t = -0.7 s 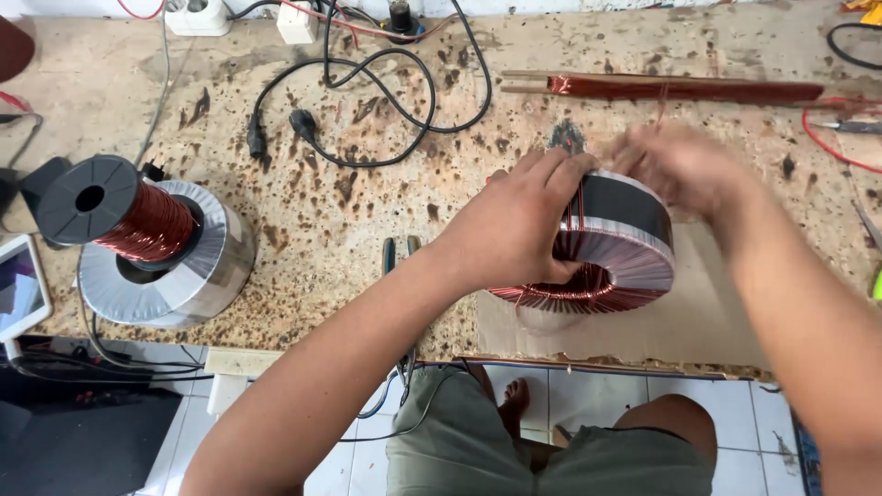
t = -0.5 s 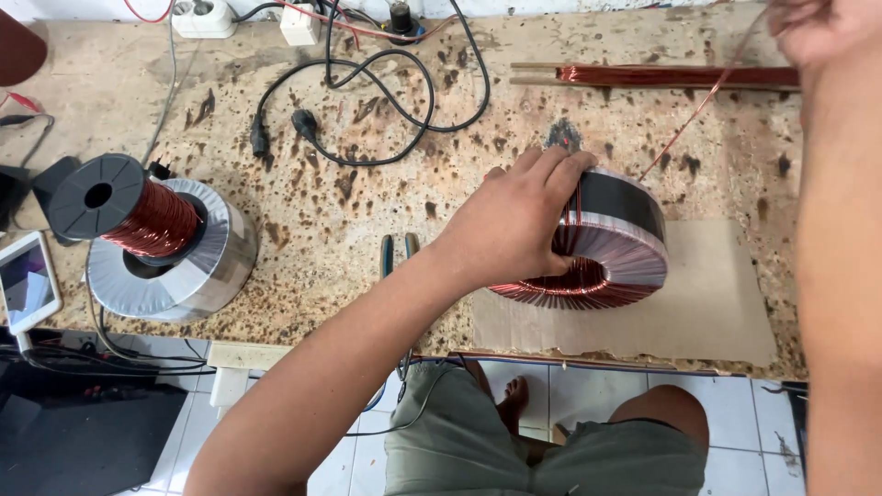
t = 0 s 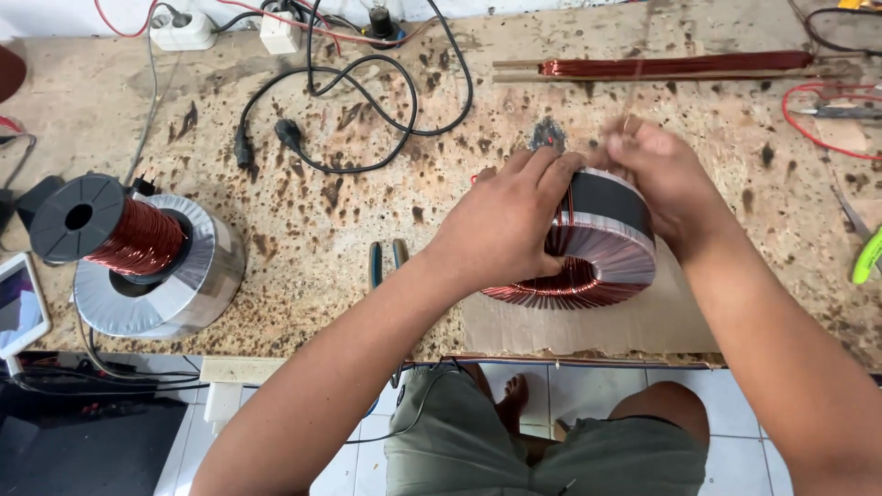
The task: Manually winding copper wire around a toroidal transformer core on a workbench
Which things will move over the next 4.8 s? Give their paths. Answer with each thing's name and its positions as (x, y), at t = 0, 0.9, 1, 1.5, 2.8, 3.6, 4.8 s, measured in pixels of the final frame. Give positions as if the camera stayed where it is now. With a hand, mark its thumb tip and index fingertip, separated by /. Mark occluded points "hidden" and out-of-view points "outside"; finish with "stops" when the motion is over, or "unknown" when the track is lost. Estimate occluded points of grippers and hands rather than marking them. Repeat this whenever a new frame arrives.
toroidal transformer core with copper windings: (573, 241) (578, 238) (576, 233) (579, 288) (565, 333) (563, 327) (555, 312)
copper wire strand: (627, 110) (564, 107) (558, 107) (593, 141) (621, 163) (609, 196) (626, 198)
left hand: (563, 266)/(577, 156) (564, 263)/(578, 158) (563, 264)/(574, 161) (569, 303)/(571, 253) (549, 345)/(559, 352) (553, 346)/(563, 352) (534, 317)/(550, 324)

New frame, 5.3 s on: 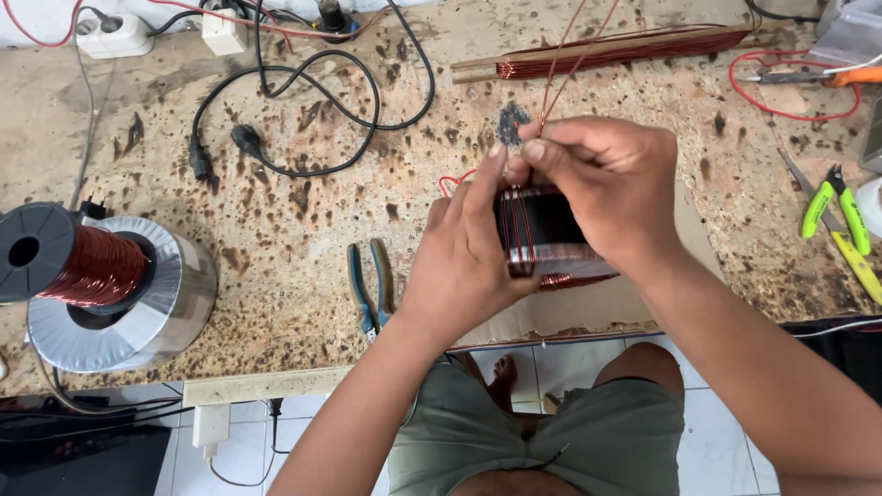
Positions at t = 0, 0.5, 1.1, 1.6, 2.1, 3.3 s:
toroidal transformer core with copper windings: (537, 237) (546, 228) (544, 227) (548, 224) (555, 231) (554, 236)
copper wire strand: (546, 110) (558, 86) (657, 271) (641, 283) (661, 278) (622, 235)
left hand: (542, 261)/(493, 166) (548, 252)/(500, 107) (556, 255)/(525, 138) (554, 250)/(536, 153) (566, 244)/(541, 158) (563, 229)/(577, 156)
right hand: (523, 145)/(523, 141) (536, 119)/(529, 130) (621, 297)/(589, 293) (599, 326)/(571, 331) (629, 315)/(599, 321) (588, 289)/(562, 299)

